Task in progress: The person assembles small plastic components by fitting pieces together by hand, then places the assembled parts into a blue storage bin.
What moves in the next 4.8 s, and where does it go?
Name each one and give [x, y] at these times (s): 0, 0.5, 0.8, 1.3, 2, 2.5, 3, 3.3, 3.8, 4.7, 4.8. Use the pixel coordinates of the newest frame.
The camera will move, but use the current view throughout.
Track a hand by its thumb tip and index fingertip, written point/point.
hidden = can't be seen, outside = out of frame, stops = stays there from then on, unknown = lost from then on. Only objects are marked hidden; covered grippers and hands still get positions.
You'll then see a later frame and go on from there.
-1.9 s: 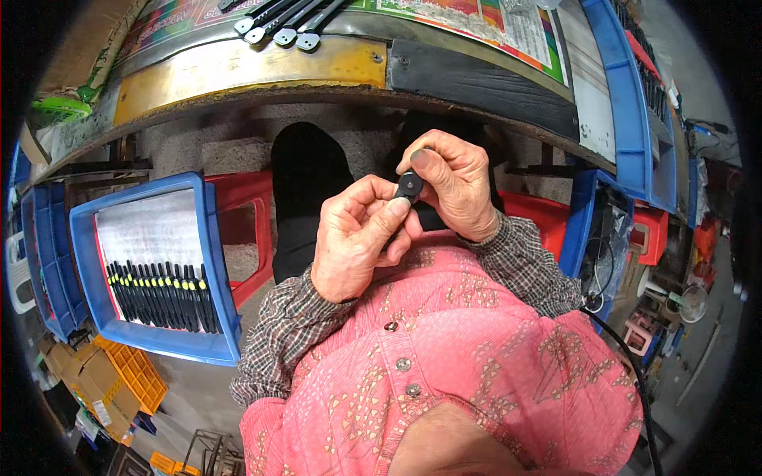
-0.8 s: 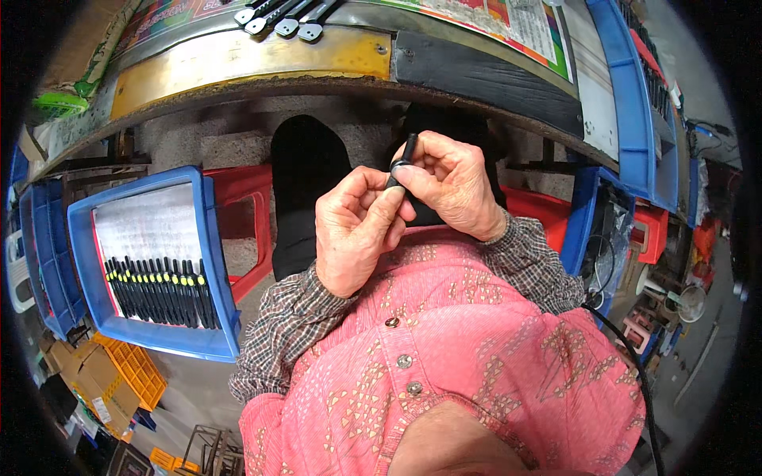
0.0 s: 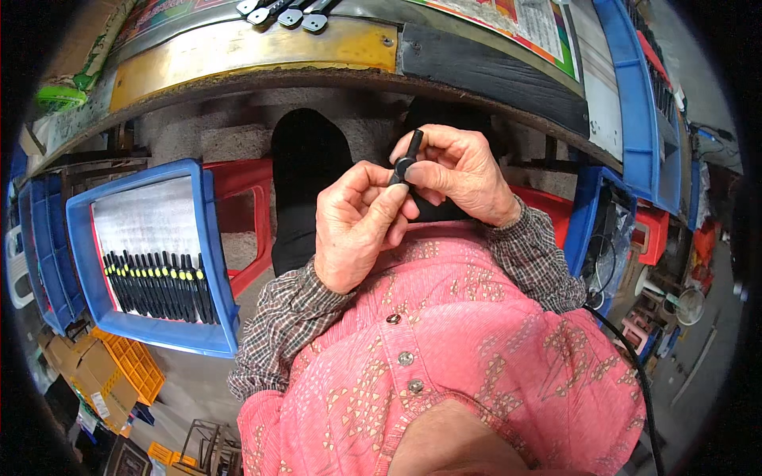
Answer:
black plastic compass body with round hinge: [401, 170] [400, 169] [412, 181] [408, 178] [399, 168] [394, 166] [390, 164] [389, 168] [400, 176] [401, 167] [400, 167]
left hand: [400, 187]/[403, 187] [400, 190]/[401, 189] [405, 193]/[408, 197] [401, 191]/[405, 193] [399, 186]/[398, 187] [394, 186]/[394, 187] [392, 183]/[392, 184] [389, 184]/[390, 186] [394, 189]/[399, 189] [388, 187]/[394, 158] [391, 186]/[395, 159]
right hand: [406, 173]/[401, 166] [396, 173]/[401, 166] [414, 154]/[406, 162] [411, 148]/[402, 163] [397, 170]/[394, 164] [397, 168]/[402, 175] [392, 165]/[405, 175] [395, 157]/[406, 178] [406, 150]/[394, 159] [413, 148]/[415, 155] [446, 138]/[444, 133]

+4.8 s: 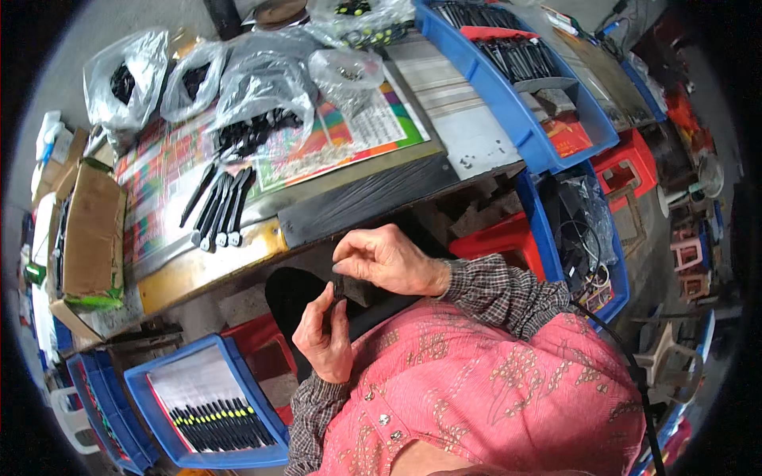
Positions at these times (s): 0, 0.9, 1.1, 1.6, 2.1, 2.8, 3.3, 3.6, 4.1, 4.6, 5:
black plastic compass body with round hinge: [338, 292] [320, 284] [318, 282] [318, 286] [318, 290] [326, 294] [331, 294] [330, 289] [343, 283] [334, 286] [337, 286]
small round black and yellow-green cap: hidden hidden hidden hidden [341, 60] [364, 189] [374, 191] [380, 189] [395, 192] [394, 192] [402, 191]
left hand: [340, 306]/[331, 289] [321, 298]/[316, 285] [319, 298]/[313, 284] [319, 299]/[315, 286] [318, 304]/[314, 289] [328, 309]/[324, 295] [332, 309]/[328, 294] [330, 304]/[327, 290] [347, 297]/[341, 282] [338, 297]/[333, 284] [341, 298]/[336, 285]
right hand: [340, 267]/[343, 261] [365, 5]/[368, 5] [361, 7]/[363, 5] [364, 9]/[367, 4] [348, 57]/[342, 55] [367, 197]/[359, 182] [380, 196]/[373, 184] [386, 192]/[380, 179] [409, 190]/[397, 179] stops

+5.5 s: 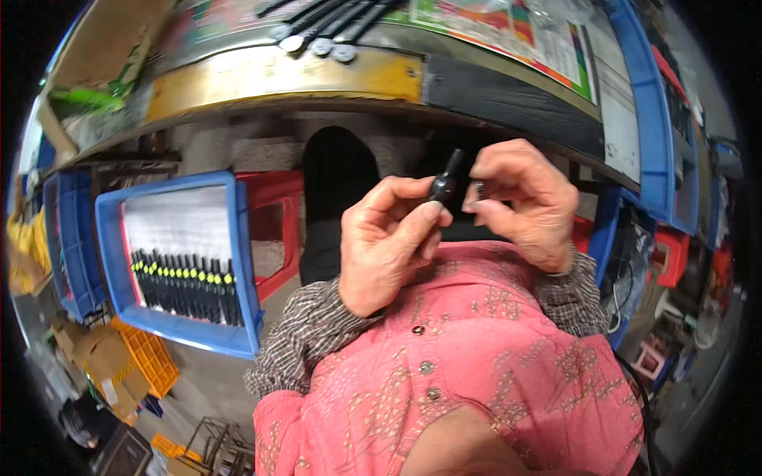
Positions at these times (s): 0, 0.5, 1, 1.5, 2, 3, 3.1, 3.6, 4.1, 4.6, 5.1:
black plastic compass body with round hinge: [442, 189] [451, 182] [454, 178] [457, 179] stops
small round black and yellow-green cap: [480, 190] [466, 188] stops
left hand: [431, 207]/[434, 187] [445, 199]/[446, 179] [448, 196]/[450, 176] [450, 204]/[453, 176] [451, 207]/[454, 179] [452, 203]/[453, 175] [452, 203]/[453, 175] [451, 207]/[454, 180] stops
right hand: [476, 205]/[480, 173] [463, 203]/[472, 173] [459, 198]/[472, 170] [460, 195]/[473, 171] [460, 196]/[475, 171] [461, 179]/[470, 187] [463, 175]/[470, 187] [458, 182]/[467, 194] [463, 177]/[464, 192] [461, 173]/[461, 192] [462, 177]/[471, 187]

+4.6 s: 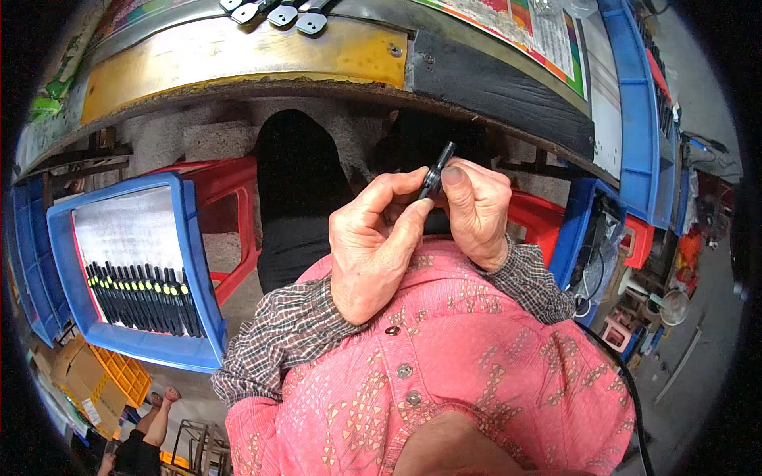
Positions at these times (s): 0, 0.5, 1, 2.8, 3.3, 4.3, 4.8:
black plastic compass body with round hinge: [432, 180] [432, 180] [429, 179] [383, 180] [388, 186] [395, 185] [426, 189]
small round black and yellow-green cap: [441, 181] [440, 182] hidden hidden [531, 94] [537, 121] [486, 197]
left hand: [426, 208]/[428, 178] [424, 207]/[427, 178] [421, 207]/[424, 178] [378, 204]/[380, 179] [382, 211]/[385, 184] [388, 208]/[392, 182] [410, 218]/[416, 184]
right hand: [438, 168]/[435, 188] [439, 172]/[446, 182] [434, 176]/[431, 189] [492, 168]/[486, 149] [529, 104]/[542, 78] [544, 137]/[548, 111] [476, 219]/[491, 178]

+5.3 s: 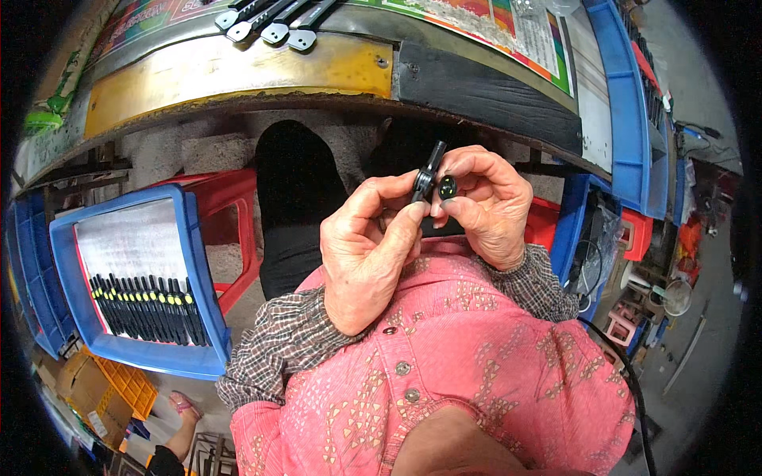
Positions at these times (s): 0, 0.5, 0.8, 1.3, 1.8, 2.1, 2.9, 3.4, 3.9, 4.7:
black plastic compass body with round hinge: [424, 183] [425, 180] [426, 180] [426, 179] [424, 177] [424, 178] [421, 178] [420, 176] [434, 172] [417, 168]
small round black and yellow-green cap: [448, 187] [441, 183] [439, 182] [437, 181] [434, 179] [434, 180] [430, 180] [430, 176] hidden hidden
left hand: [417, 210]/[421, 181] [419, 208]/[421, 177] [422, 208]/[424, 178] [421, 208]/[421, 177] [417, 206]/[418, 177] [417, 208]/[417, 180] [413, 207]/[414, 177] [415, 202]/[418, 173] [420, 202]/[418, 175] [407, 202]/[403, 183]
right hand: [444, 205]/[451, 171] [434, 201]/[447, 167] [431, 199]/[445, 166] [429, 197]/[444, 167] [427, 198]/[442, 170] [428, 198]/[441, 172] [425, 196]/[438, 170] [423, 194]/[436, 168] [451, 167]/[447, 163] [435, 155]/[430, 158]

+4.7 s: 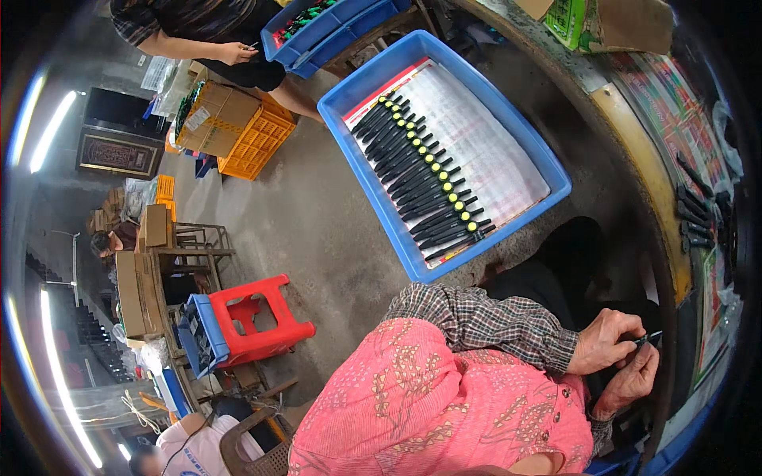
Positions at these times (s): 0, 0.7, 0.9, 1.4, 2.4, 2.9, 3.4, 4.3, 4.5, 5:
black plastic compass body with round hinge: [641, 342] [639, 340] [634, 340] [635, 347] [632, 352] [629, 353] [629, 355] [628, 337] stops
small round black and yellow-green cap: hidden [637, 351] [630, 352] [631, 357] [629, 359] [629, 360] [629, 361] hidden hidden [621, 347]
left hand: [631, 348]/[635, 340] [628, 348]/[637, 337] [624, 346]/[634, 337] [622, 352]/[634, 344] [619, 355]/[631, 345] [617, 356]/[630, 347] [614, 357]/[629, 349] [618, 342]/[630, 333] [618, 332]/[626, 326] [617, 334]/[628, 328]
right hand: [648, 345]/[640, 344] [638, 353]/[641, 348] [630, 355]/[637, 347] [627, 361]/[638, 354] [623, 365]/[637, 360] [624, 364]/[638, 360] [622, 365]/[639, 360] [628, 354]/[637, 349] [616, 353]/[630, 346] [613, 352]/[624, 353]

